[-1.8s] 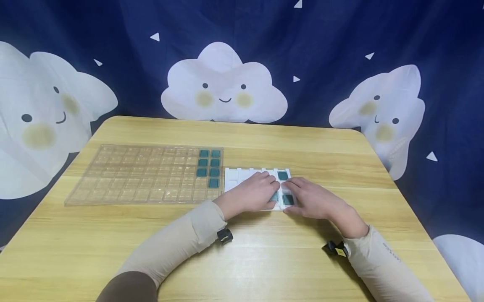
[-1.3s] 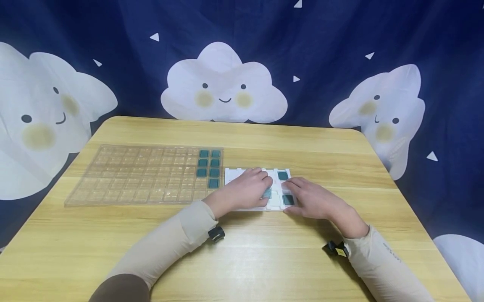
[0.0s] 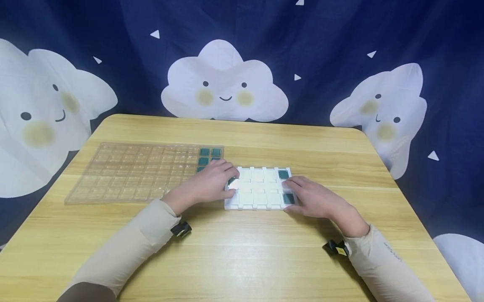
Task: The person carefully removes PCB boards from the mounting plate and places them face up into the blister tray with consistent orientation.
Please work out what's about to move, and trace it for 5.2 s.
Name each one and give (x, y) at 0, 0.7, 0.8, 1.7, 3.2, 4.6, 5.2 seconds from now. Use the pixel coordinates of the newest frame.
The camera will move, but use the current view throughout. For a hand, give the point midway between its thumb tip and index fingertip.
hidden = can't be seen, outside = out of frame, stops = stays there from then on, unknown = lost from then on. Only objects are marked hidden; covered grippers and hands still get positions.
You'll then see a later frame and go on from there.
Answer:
small green square PCB: (234, 183) (219, 181) (216, 180) (203, 180) (201, 179) hidden hidden
left hand: (235, 184) (221, 181) (218, 181) (204, 182) (207, 178) (252, 174) (267, 174)

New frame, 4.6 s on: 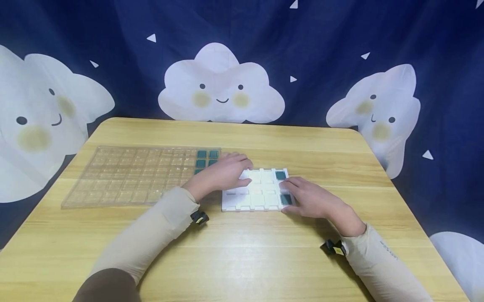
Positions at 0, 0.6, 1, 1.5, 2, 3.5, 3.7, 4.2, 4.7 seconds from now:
small green square PCB: (281, 175) (281, 175) (281, 175) (281, 175) (281, 175) (278, 171) (275, 170) (267, 168) (257, 165)
left hand: (250, 176) (265, 175) (271, 175) (278, 176) (281, 175) (280, 173) (276, 173) (269, 169) (259, 166)

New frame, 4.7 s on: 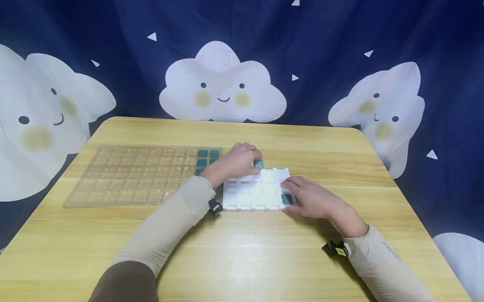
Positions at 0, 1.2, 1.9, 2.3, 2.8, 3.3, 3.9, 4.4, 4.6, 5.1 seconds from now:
small green square PCB: (258, 164) (234, 165) (221, 170) (214, 178) (208, 187) (200, 194) stops
left hand: (260, 165) (235, 166) (222, 171) (216, 179) (210, 188) (202, 195) (198, 196) (201, 194) (205, 194) (221, 194)

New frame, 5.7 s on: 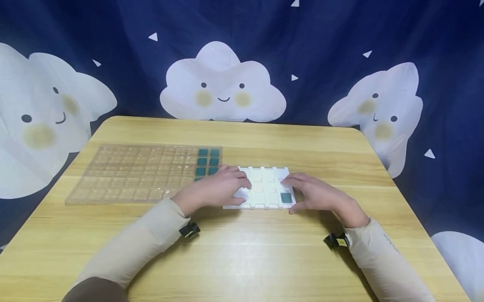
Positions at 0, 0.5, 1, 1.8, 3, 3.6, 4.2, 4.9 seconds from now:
small green square PCB: (286, 198) (286, 198) (286, 198) (286, 197) (288, 197) (281, 196) (272, 193) (258, 190)
left hand: (246, 196) (263, 199) (277, 201) (287, 200) (287, 198) (282, 199) (272, 195) (260, 192)

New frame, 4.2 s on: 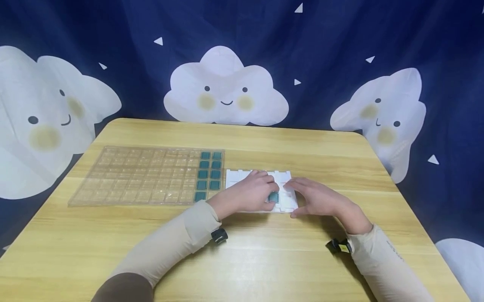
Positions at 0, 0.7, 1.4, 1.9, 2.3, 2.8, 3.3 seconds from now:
small green square PCB: (274, 197) (260, 194) (244, 189) (230, 186) (221, 186) (215, 193) (214, 194)
left hand: (274, 199) (262, 196) (245, 191) (231, 187) (223, 188) (218, 194) (215, 197)

